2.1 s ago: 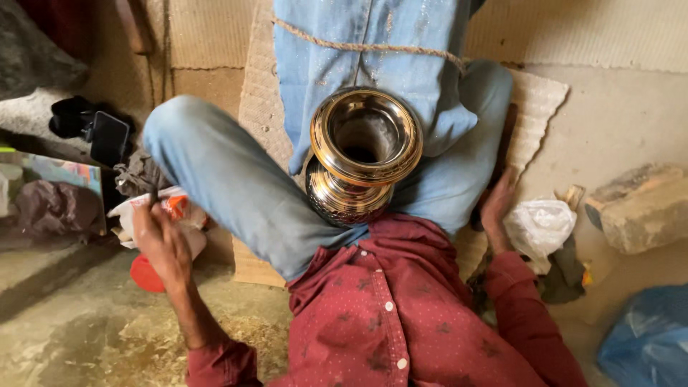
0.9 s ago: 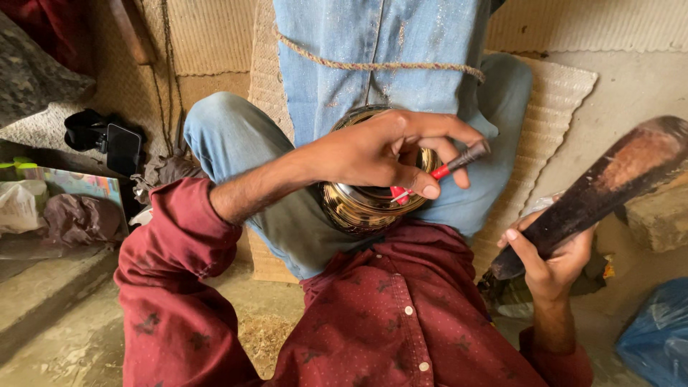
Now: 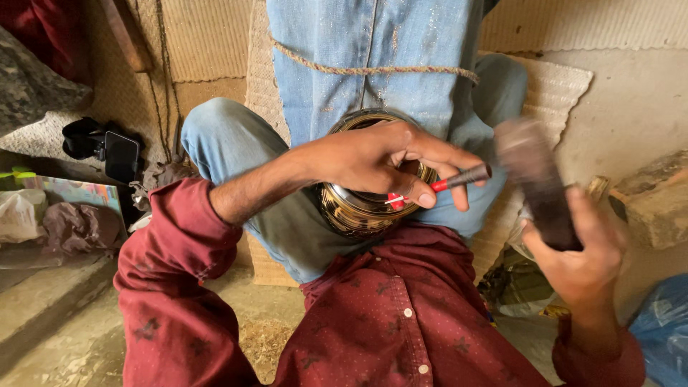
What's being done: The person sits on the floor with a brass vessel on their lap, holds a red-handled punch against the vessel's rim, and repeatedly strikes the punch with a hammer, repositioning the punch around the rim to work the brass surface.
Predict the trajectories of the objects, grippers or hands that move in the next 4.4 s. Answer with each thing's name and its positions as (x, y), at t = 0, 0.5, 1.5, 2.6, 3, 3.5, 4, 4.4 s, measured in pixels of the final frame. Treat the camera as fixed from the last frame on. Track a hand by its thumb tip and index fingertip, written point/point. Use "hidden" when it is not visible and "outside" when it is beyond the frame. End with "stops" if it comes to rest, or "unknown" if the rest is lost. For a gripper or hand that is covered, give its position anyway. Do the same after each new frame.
red-handled punch: (441, 186) (431, 164) (418, 154) (441, 192) (448, 216) (438, 227) (433, 233) (447, 192)
dark wooden bat-shaped mallet: (541, 188) (573, 165) (636, 111) (601, 204) (589, 245) (529, 254) (570, 305) (563, 224)
left hand: (434, 206)/(488, 167) (433, 186)/(470, 131) (419, 174)/(435, 109) (429, 204)/(480, 173) (422, 220)/(494, 217) (421, 234)/(488, 248) (412, 233)/(481, 258) (433, 214)/(501, 180)
right hand: (529, 220)/(562, 197) (542, 207)/(580, 142) (580, 188)/(610, 156) (546, 235)/(578, 217) (517, 249)/(600, 256) (508, 250)/(542, 262) (525, 250)/(553, 254) (513, 237)/(583, 230)

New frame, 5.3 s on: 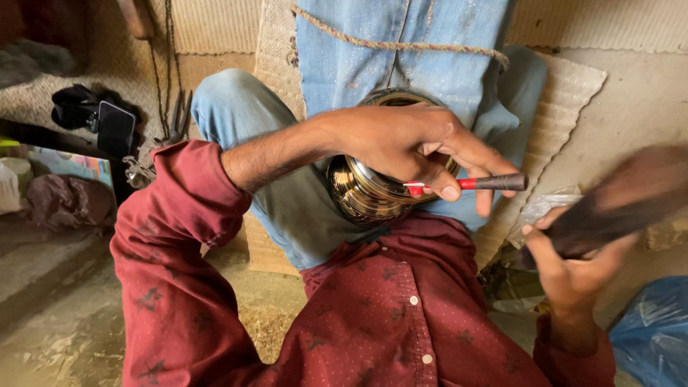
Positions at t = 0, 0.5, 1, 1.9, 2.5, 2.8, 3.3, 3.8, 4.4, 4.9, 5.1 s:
red-handled punch: (467, 184) (462, 163) (443, 149) (454, 224) (471, 193) (466, 189) (463, 181) (455, 150) (448, 161) (465, 195) (459, 210)
dark wooden bat-shaped mallet: (613, 210) (590, 160) (635, 122) (532, 261) (566, 260) (592, 235) (613, 216) (546, 156) (638, 146) (579, 227) (563, 254)
left hand: (451, 205)/(523, 185) (456, 181)/(509, 138) (443, 165)/(470, 108) (431, 226)/(503, 249) (449, 218)/(516, 212) (441, 211)/(520, 191) (444, 205)/(511, 184) (447, 167)/(499, 123) (447, 184)/(486, 132) (447, 214)/(519, 196) (433, 216)/(510, 230)
right hand: (534, 224)/(613, 201) (539, 209)/(578, 168) (562, 191)/(595, 154) (525, 246)/(561, 268) (525, 246)/(593, 257) (538, 243)/(621, 243) (537, 229)/(583, 211) (535, 215)/(571, 148) (567, 208)/(608, 174) (548, 251)/(615, 242) (543, 257)/(571, 258)

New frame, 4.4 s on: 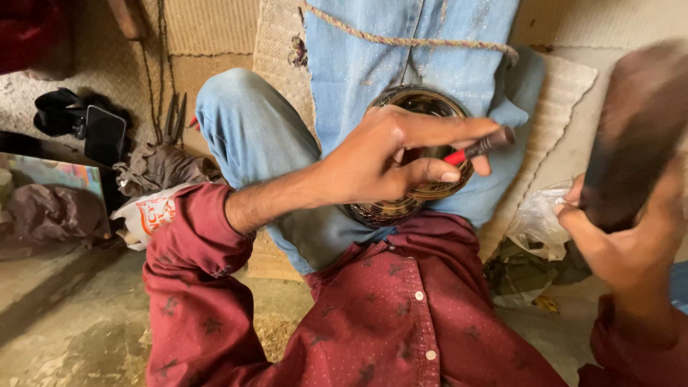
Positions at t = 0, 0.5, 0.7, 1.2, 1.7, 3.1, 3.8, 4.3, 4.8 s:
red-handled punch: (459, 157) (475, 191) (469, 206) (468, 206) (473, 180) (462, 154) (470, 209) (453, 221) (474, 185)
dark wooden bat-shaped mallet: (631, 140) (576, 219) (562, 246) (566, 250) (616, 232) (665, 182) (635, 280) (581, 333) (588, 259)
left hand: (457, 180)/(498, 127) (457, 211)/(530, 189) (442, 213)/(522, 223) (447, 212)/(517, 227) (450, 203)/(524, 188) (460, 183)/(498, 125) (444, 221)/(522, 226) (430, 236)/(497, 256) (450, 208)/(527, 197)
right hand: (565, 202)/(604, 167) (547, 245)/(611, 233) (542, 250)/(570, 251) (533, 251)/(597, 261) (540, 239)/(638, 240) (584, 206)/(621, 186) (553, 255)/(586, 259) (565, 269)/(576, 270) (549, 240)/(597, 246)

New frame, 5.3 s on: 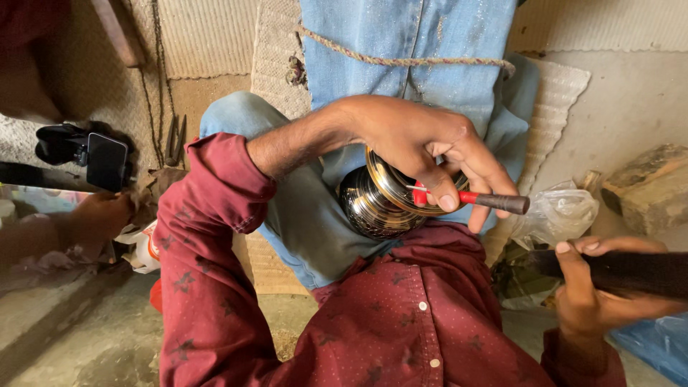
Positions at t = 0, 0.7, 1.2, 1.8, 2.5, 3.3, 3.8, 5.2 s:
engraved brass vessel: (400, 180) (400, 180) (400, 180) (400, 180) (400, 180) (400, 180) (400, 180) (404, 161)
red-handled punch: (469, 198) (467, 194) (456, 176) (441, 152) (410, 158) (276, 143) (326, 159) (360, 202)
dark wooden bat-shaped mallet: (623, 273) (582, 222) (572, 182) (605, 193) (544, 109) (590, 97) hidden hidden
left hand: (447, 218)/(510, 210) (448, 218)/(511, 202) (447, 197)/(503, 172) (439, 172)/(476, 129) (416, 176)/(424, 118) (285, 141)/(271, 113) (328, 163)/(330, 154) (361, 236)/(351, 187)
right hand: (567, 250)/(660, 260) (539, 236)/(598, 213) (515, 228)/(563, 179) (551, 196)/(573, 195) (580, 158)/(577, 126) (536, 133)/(619, 86) (495, 181)/(513, 152) (423, 144)/(408, 126)

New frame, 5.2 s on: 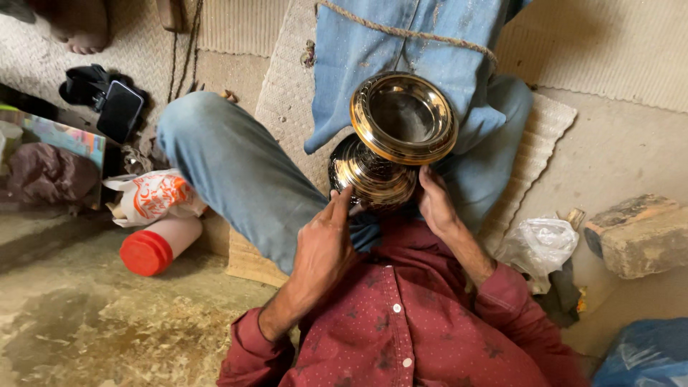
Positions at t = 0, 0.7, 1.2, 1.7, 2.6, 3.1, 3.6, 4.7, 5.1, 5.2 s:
red-handled punch: (349, 201) (342, 162) (422, 142) (429, 147) (441, 156) (453, 174) (458, 195) (448, 163) stops
dark wooden bat-shaped mallet: hidden (495, 191) (505, 201) (588, 204) (524, 173) (565, 202) (528, 251) (526, 215) (580, 228) (536, 194)
left hand: (344, 235)/(344, 183) (346, 169)/(352, 152) (428, 160)/(439, 119) (433, 168)/(443, 114) (440, 172)/(472, 124) (439, 194)/(490, 150) (433, 203)/(503, 188) (440, 183)/(487, 137) (441, 185)/(488, 147) (442, 185)/(491, 143)
right hand: (418, 158)/(408, 142) (476, 227)/(491, 196) (499, 215)/(523, 190) (537, 218)/(567, 189) (542, 213)/(564, 171) (517, 239)/(545, 214) (491, 258)/(520, 254) (490, 238)/(541, 215) (520, 234)/(546, 228) (519, 234)/(549, 208)

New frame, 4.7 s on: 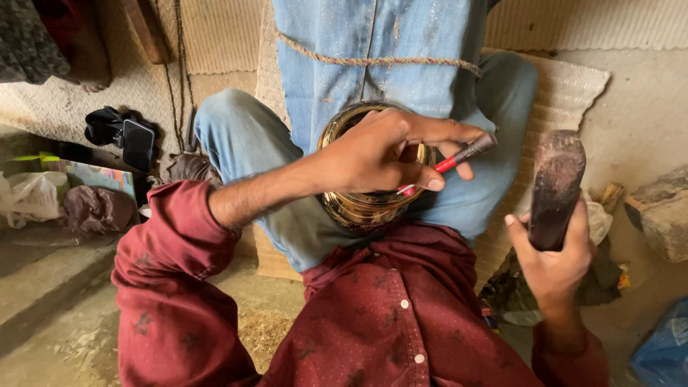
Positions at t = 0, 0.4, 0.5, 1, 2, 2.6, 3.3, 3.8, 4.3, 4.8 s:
red-handled punch: (446, 166) (449, 170) (449, 169) (434, 151) (457, 185) (452, 217) (453, 169) (449, 169) (434, 151) (440, 172)
dark wooden bat-shaped mallet: (556, 191) (620, 203) (565, 169) (538, 125) (555, 193) (531, 242) (576, 191) (600, 163) (559, 115) (568, 167)
left hand: (440, 187)/(487, 134) (439, 190)/(489, 145) (441, 190)/(491, 142) (435, 173)/(457, 111) (427, 191)/(499, 166) (436, 232)/(502, 235) (441, 191)/(498, 146) (442, 187)/(492, 144) (434, 173)/(455, 110) (440, 187)/(476, 138)
right hand: (514, 219)/(571, 192) (548, 214)/(578, 206) (546, 215)/(579, 186) (551, 184)/(566, 107) (539, 228)/(570, 214) (507, 247)/(546, 251) (527, 216)/(587, 195) (542, 205)/(570, 183) (548, 187)/(566, 118) (563, 208)/(601, 148)

